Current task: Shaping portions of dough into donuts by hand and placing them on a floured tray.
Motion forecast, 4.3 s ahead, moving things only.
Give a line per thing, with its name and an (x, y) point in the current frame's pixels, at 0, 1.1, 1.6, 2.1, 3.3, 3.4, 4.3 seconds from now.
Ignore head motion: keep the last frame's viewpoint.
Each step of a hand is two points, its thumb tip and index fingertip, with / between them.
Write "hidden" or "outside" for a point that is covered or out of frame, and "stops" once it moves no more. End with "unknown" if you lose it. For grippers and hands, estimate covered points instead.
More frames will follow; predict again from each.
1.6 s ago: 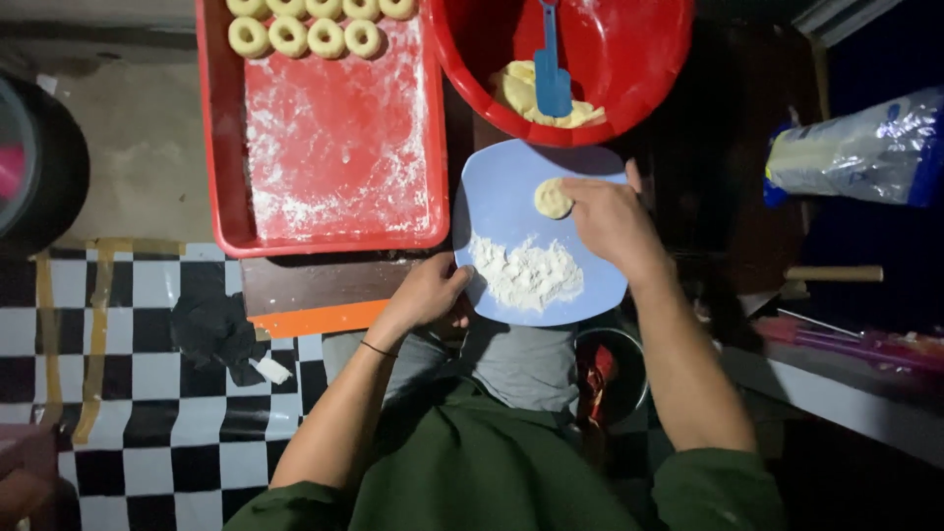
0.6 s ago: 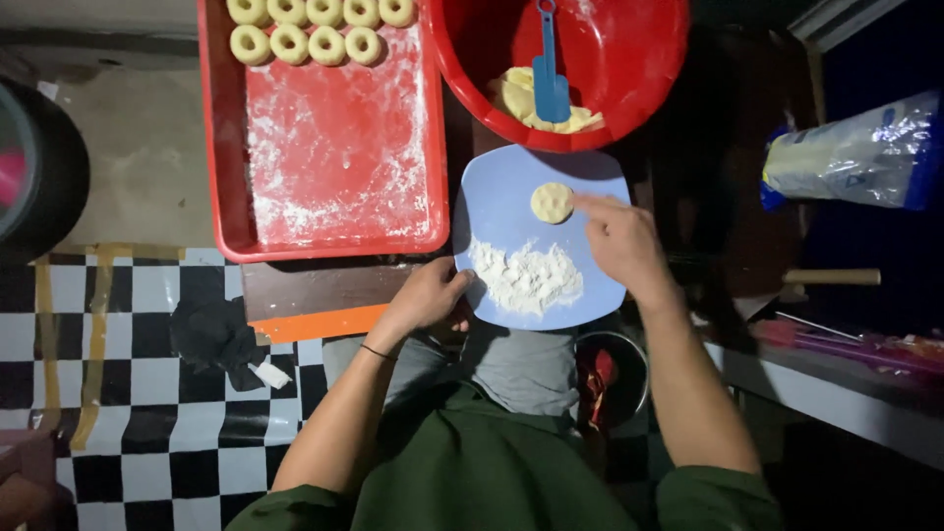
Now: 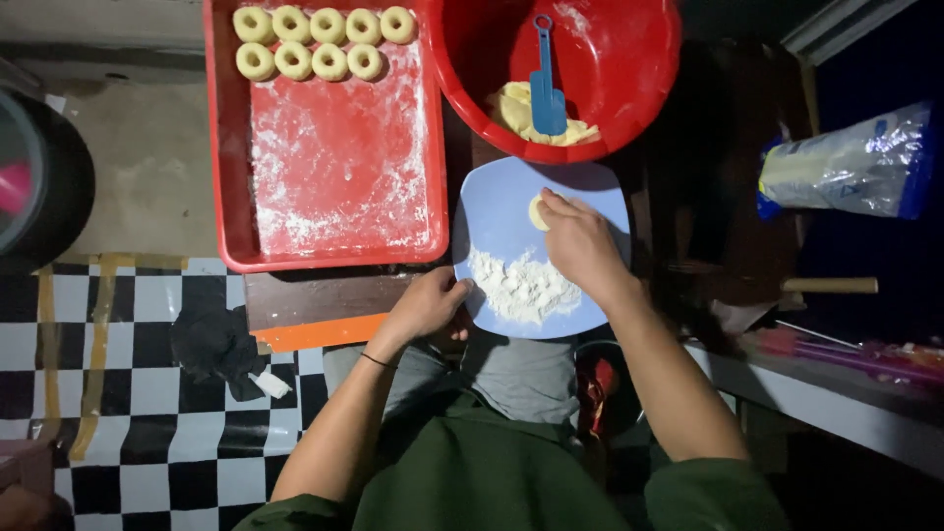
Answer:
right hand: (560, 230)/(538, 213) (549, 215)/(555, 193) (556, 215)/(555, 201) (546, 259)/(544, 202) (517, 264)/(548, 212) (523, 270)/(545, 218) (550, 219)/(552, 201)

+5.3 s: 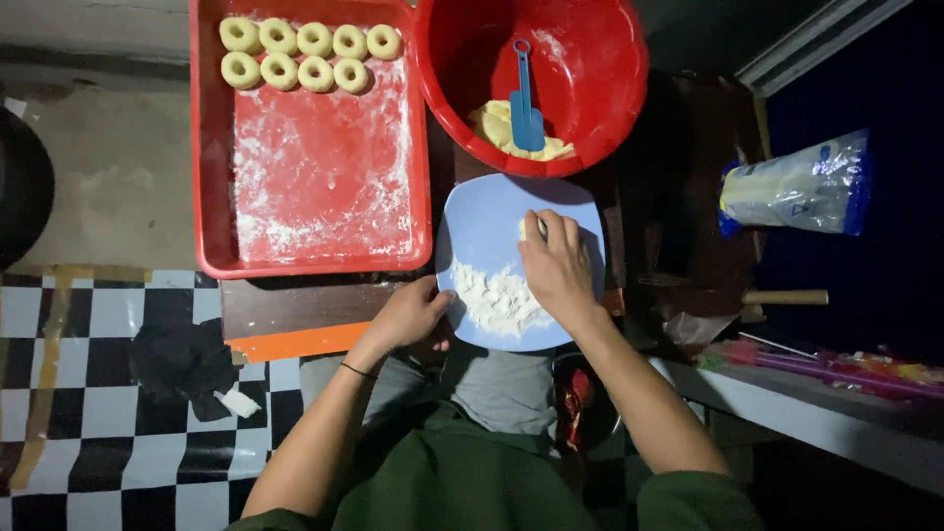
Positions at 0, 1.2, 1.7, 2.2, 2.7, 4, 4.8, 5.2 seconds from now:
right hand: (520, 242)/(529, 216) (539, 248)/(530, 238) (534, 251)/(528, 241) (539, 249)/(550, 240) (536, 263)/(530, 243) (543, 283)/(527, 243) (537, 288)/(523, 241) (542, 248)/(526, 217)

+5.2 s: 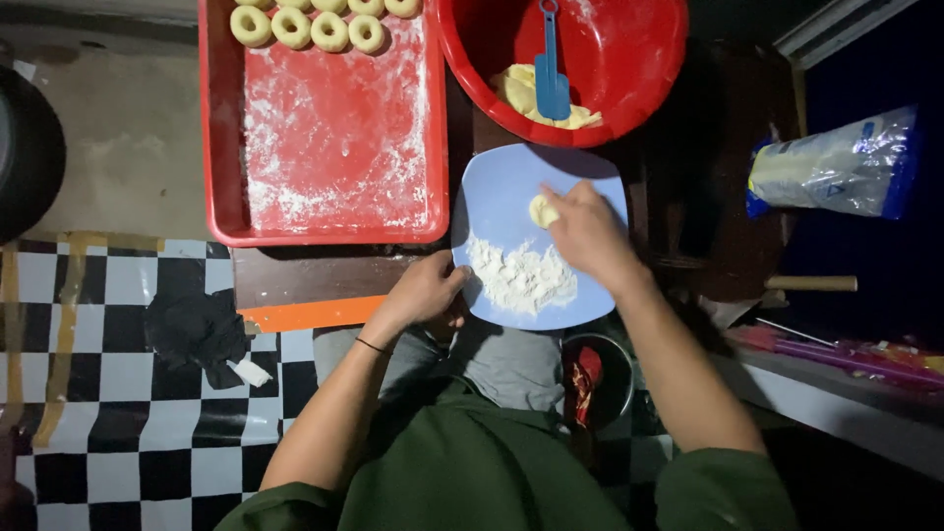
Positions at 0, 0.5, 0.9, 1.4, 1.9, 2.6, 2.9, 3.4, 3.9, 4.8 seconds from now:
small round piece of pale dough: (546, 211) (551, 216) (550, 215) (572, 224) (560, 214) (553, 211) (565, 215) (559, 214) (555, 211) (562, 196)
right hand: (560, 224)/(543, 190) (582, 257)/(550, 220) (559, 238)/(526, 207) (597, 260)/(567, 221) (572, 255)/(565, 202) (543, 216)/(550, 207) (567, 211)/(565, 208) (567, 232)/(563, 201) (558, 217)/(551, 204) (552, 201)/(553, 193)

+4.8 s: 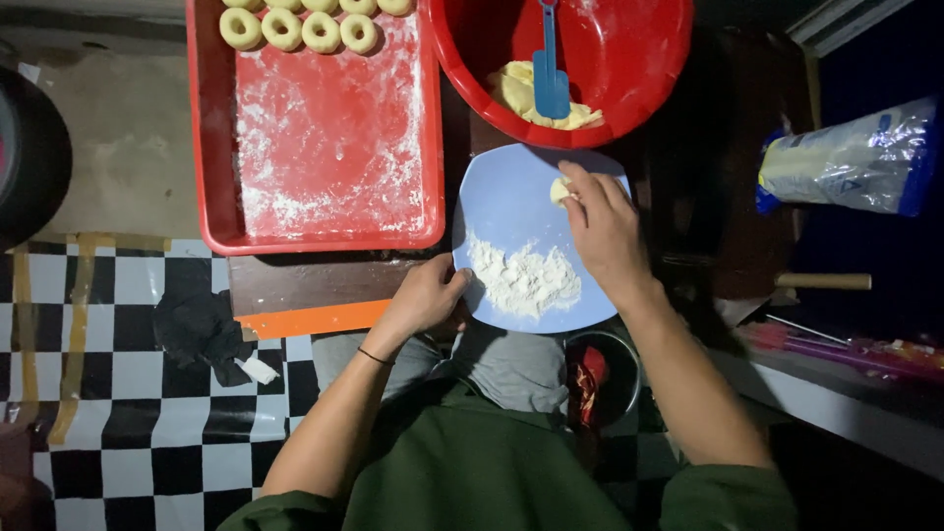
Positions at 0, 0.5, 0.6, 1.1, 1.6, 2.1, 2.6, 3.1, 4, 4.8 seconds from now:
small round piece of pale dough: (565, 192) (555, 205) (555, 204) (555, 204) (566, 183) (548, 203) (558, 205) (562, 198) (549, 203) (552, 204)
right hand: (555, 197)/(556, 189) (556, 205)/(560, 190) (547, 210)/(552, 198) (558, 213)/(553, 211) (564, 190)/(562, 190) (539, 211)/(546, 196) (560, 214)/(553, 207) (557, 205)/(555, 201) (557, 204)/(557, 197) (553, 207)/(557, 184)

